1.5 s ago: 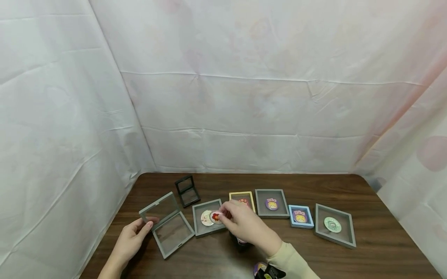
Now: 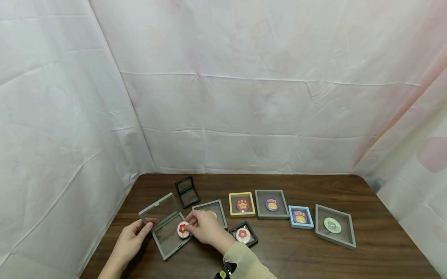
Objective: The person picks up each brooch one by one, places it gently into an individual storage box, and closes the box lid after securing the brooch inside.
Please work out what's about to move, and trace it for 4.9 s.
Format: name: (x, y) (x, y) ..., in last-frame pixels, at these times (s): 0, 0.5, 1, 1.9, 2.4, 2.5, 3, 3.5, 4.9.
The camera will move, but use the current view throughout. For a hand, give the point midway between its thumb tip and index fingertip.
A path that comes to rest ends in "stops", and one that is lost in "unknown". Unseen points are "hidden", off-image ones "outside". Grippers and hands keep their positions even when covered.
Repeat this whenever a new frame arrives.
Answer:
white brooch with red flower: (184, 229) (180, 231) (173, 234) stops
left hand: (152, 223) (152, 223) (152, 223) (152, 223) (152, 223) (152, 223) (153, 224) (151, 222) (157, 231)
right hand: (183, 228) (179, 230) (173, 232) (176, 230) (185, 229) (187, 230) (190, 234) stops

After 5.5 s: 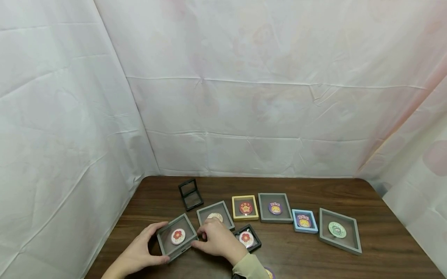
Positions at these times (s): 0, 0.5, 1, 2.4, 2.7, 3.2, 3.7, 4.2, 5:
right hand: (193, 244) (191, 241) (177, 241) (179, 238) (179, 239) (180, 239) (182, 240) (191, 237) (246, 251)

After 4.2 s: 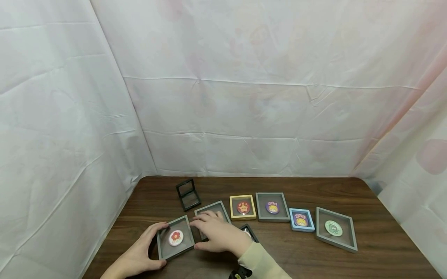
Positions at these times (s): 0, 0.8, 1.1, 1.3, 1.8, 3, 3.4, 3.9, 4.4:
left hand: (166, 245) (165, 244) (165, 243) (165, 244) (165, 243) (176, 192) (177, 194) (177, 199) (177, 199)
right hand: (189, 237) (243, 250) (252, 263) (255, 270) (256, 276) stops

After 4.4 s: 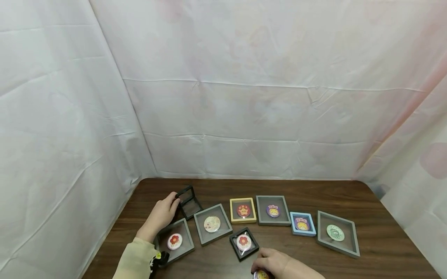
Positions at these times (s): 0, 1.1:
purple and yellow brooch: (262, 275) (237, 225)
right hand: outside (235, 226)

